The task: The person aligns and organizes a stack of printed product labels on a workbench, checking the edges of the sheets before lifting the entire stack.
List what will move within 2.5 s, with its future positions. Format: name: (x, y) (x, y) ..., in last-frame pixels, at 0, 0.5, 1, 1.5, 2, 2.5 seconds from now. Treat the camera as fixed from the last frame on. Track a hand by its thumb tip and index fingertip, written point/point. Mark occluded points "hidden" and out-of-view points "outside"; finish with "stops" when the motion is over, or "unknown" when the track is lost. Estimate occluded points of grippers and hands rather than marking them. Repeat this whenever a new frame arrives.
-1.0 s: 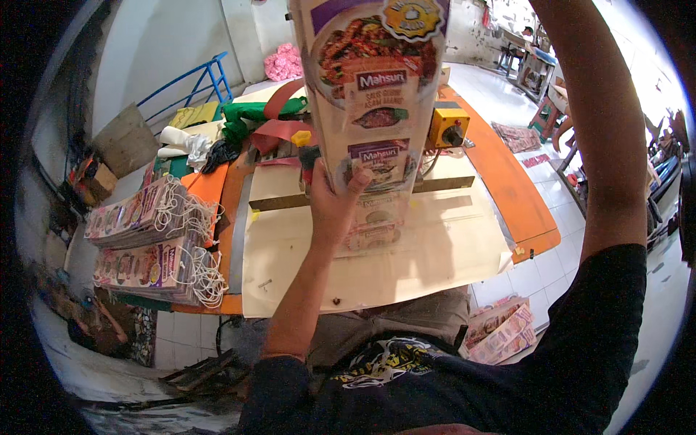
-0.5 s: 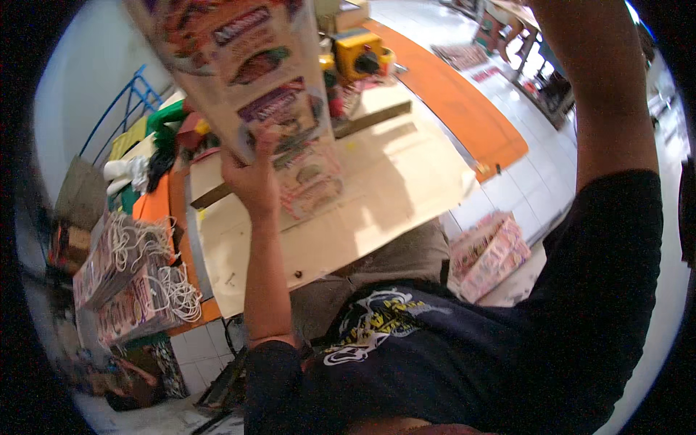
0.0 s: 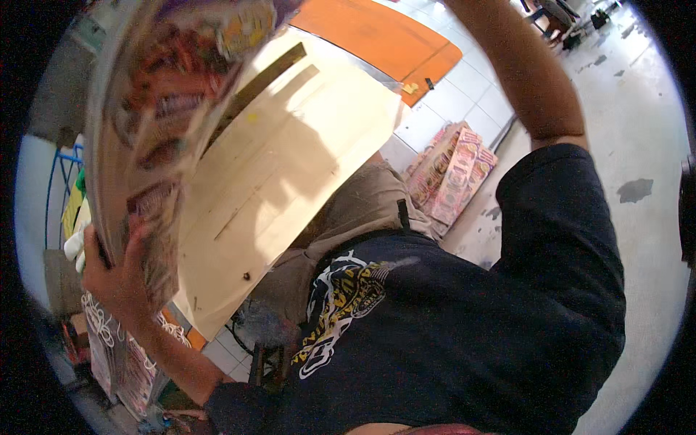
stack of printed product labels: (163, 130) (265, 162) (279, 156) (286, 149) (334, 78) (505, 124)
left hand: (137, 224)/(104, 219) (221, 236)/(186, 224) (224, 255)/(188, 224) (219, 256)/(187, 241) (264, 275)/(242, 259) (256, 222)/(251, 205)

